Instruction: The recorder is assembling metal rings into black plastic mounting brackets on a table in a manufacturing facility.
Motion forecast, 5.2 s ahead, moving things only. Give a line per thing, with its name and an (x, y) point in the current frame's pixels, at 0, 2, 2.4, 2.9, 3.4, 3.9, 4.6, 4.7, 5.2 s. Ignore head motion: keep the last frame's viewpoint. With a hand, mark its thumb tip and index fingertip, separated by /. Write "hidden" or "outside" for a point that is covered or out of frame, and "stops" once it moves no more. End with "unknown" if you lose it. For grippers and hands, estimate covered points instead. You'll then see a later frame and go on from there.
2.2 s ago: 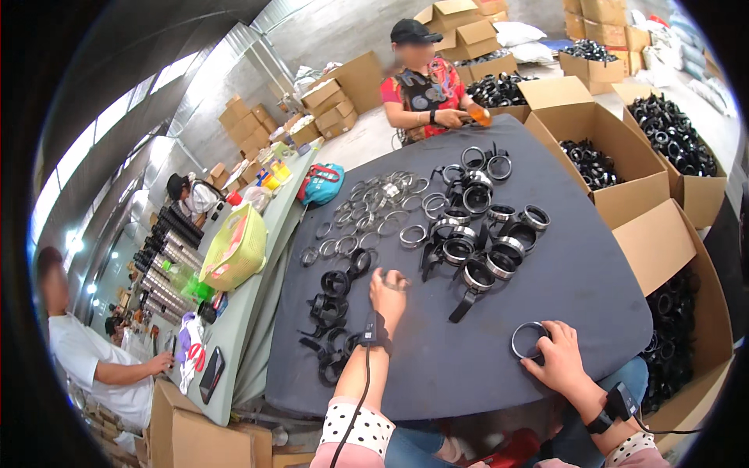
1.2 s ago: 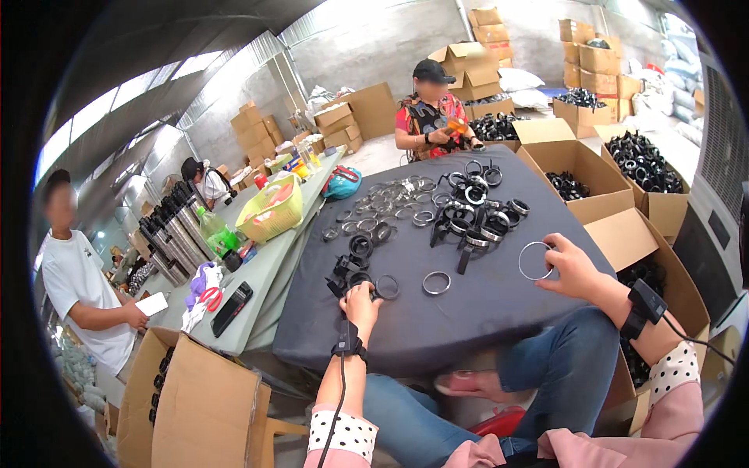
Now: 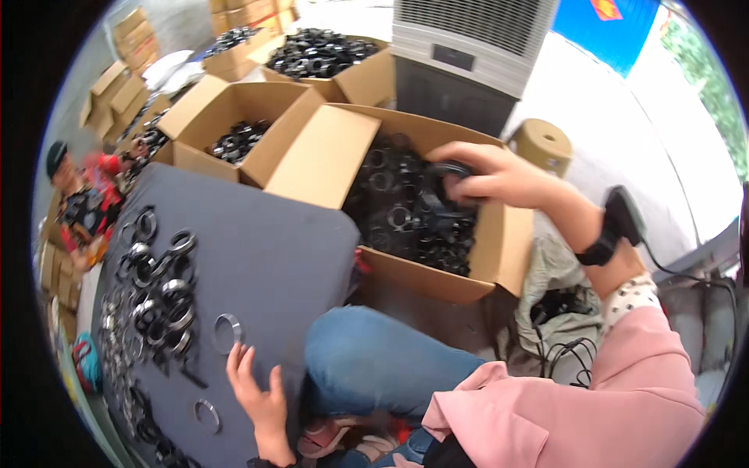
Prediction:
silver metal ring: (207, 415) (253, 379) (230, 387) (220, 387) (220, 387) (223, 384) (164, 450) (163, 450) (194, 451)
black plastic bracket: hidden (237, 415) (231, 400) (392, 216) hidden hidden hidden hidden hidden
black plastic bracket: outside outside outside outside (201, 462) (218, 438) (215, 433) (214, 435) (207, 439)
left hand: (273, 371)/(247, 352) (217, 432)/(223, 426) (212, 411)/(221, 420) outside (185, 467)/(179, 444) (200, 440)/(196, 413) (193, 434)/(193, 418) (194, 436)/(193, 420) (199, 446)/(198, 420)
right hand: (455, 199)/(430, 169) (275, 382)/(239, 373) (256, 397)/(209, 387) (413, 235)/(382, 215) (496, 242)/(487, 232) (266, 375)/(230, 349) (219, 427)/(162, 409) (215, 428)/(160, 408) (227, 444)/(191, 413)

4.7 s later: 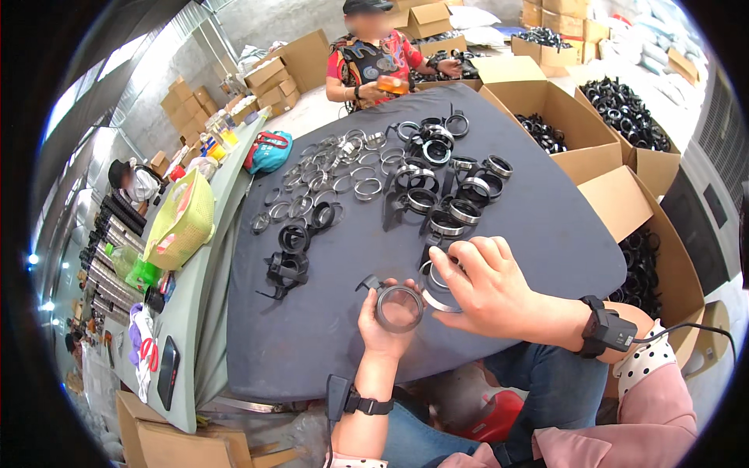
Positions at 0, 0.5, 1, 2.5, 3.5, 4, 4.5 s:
silver metal ring: (444, 274) (444, 274) (444, 274) (444, 274) (444, 274) (444, 274) (468, 266)
silver metal ring: (441, 287) (418, 308) (415, 320) hidden (517, 224) (482, 173) (482, 173)
black plastic bracket: (398, 308) (413, 308) (406, 320) hidden (517, 224) (482, 173) (482, 173)
left hand: (370, 290)/(390, 281) (387, 304)/(407, 287) (411, 323)/(406, 292) (408, 265)/(424, 261) (422, 308)/(405, 290) (351, 292)/(325, 276) (300, 276)/(282, 267)
right hand: (446, 310)/(436, 252) (424, 327)/(419, 278) (425, 342)/(412, 288) (440, 288)/(438, 284) (527, 218)/(522, 226) (494, 210)/(496, 204) (480, 290)/(486, 272)

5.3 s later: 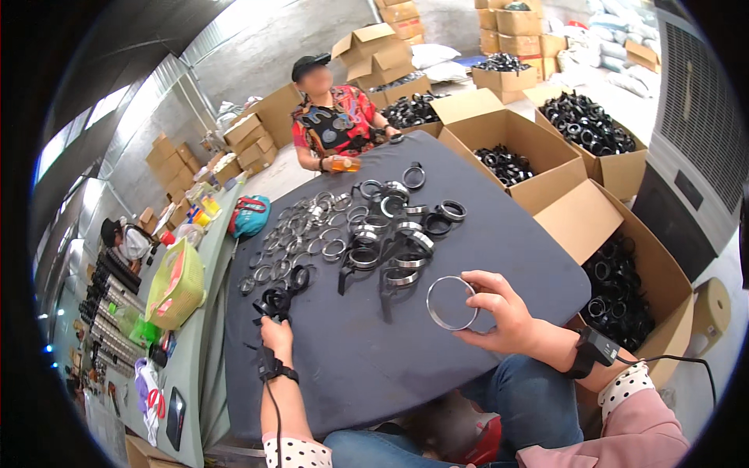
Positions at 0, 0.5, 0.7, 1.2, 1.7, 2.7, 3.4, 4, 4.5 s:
silver metal ring: (452, 303) (464, 312) (454, 318) (458, 318) (465, 315) (433, 334) (426, 338) stops
black plastic bracket: (274, 304) (245, 295) (353, 312) (425, 336) (427, 336) (429, 334) (427, 339) stops
left hand: (285, 322)/(270, 320) (268, 316)/(255, 310) (360, 340)/(353, 328) (405, 345)/(407, 341) (408, 347)/(407, 341) (409, 343)/(411, 339) (416, 344)/(417, 343) stops
right hand: (459, 333)/(468, 302) (473, 331)/(490, 319) (469, 332)/(484, 322) (467, 335)/(465, 301) (474, 332)/(472, 281) (451, 343)/(429, 308) (436, 351)/(422, 325) stops

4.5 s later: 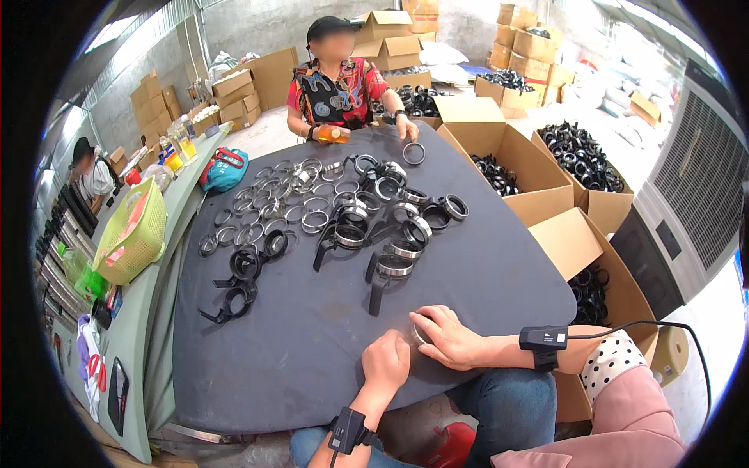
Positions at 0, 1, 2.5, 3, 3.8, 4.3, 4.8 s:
pile of brackets with metal rings: (384, 216) (384, 216) (384, 216) (384, 216) (405, 180) (400, 183) (400, 183)
bunch of silver metal rings: hidden hidden (301, 179) (301, 179) (301, 179) (311, 180) (302, 213)
left hand: (401, 339)/(401, 340) (398, 335)/(398, 335) (360, 325)/(326, 303) (346, 265)/(315, 220) (384, 197)/(366, 170) (330, 169)/(315, 158) (331, 202)/(321, 195)
right hand: (422, 350)/(413, 315) (412, 352)/(403, 316) (481, 303)/(484, 273) (473, 313)/(478, 282) (426, 222)/(445, 176) (431, 213)/(444, 180) (427, 212)/(441, 178)

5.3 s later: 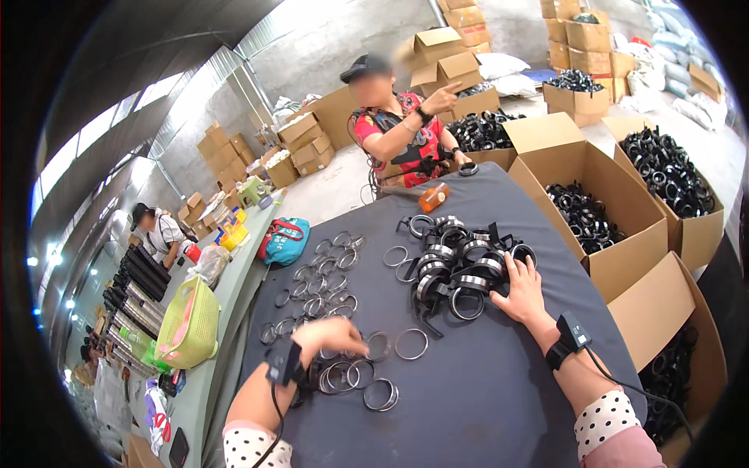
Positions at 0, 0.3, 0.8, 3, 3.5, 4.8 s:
bunch of silver metal rings: (346, 371) (334, 387) stops
silver metal ring: (396, 256) (390, 256) (375, 324) hidden hidden hidden
left hand: (367, 350)/(360, 342) (395, 271)/(389, 253) (393, 338)/(387, 326) (411, 375)/(395, 366) (428, 395)/(411, 386) (358, 426)/(337, 417)

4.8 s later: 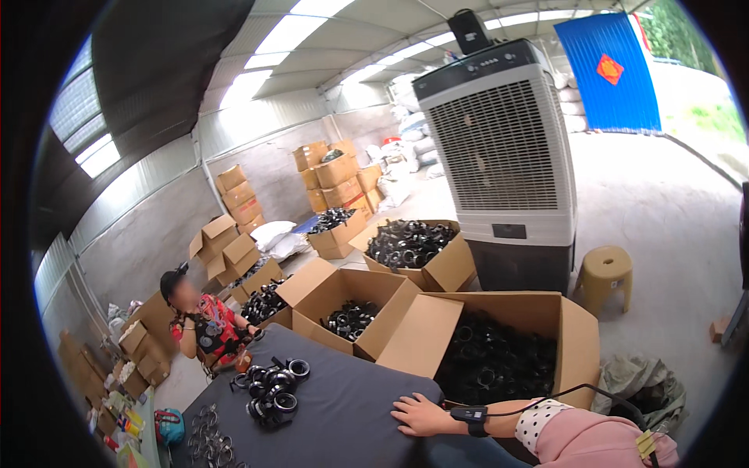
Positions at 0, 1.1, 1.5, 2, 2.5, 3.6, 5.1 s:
silver metal ring: hidden hidden hidden (278, 450) (277, 463) (247, 447) (247, 447)
left hand: outside outside outside (301, 459)/(295, 457) outside/(292, 467) outside/(297, 464) (306, 466)/(297, 461)
right hand: (401, 429)/(394, 413) (415, 423)/(405, 415) outside/(318, 454) (305, 455)/(299, 452) (309, 452)/(302, 459) outside/(314, 467) (316, 446)/(309, 445)

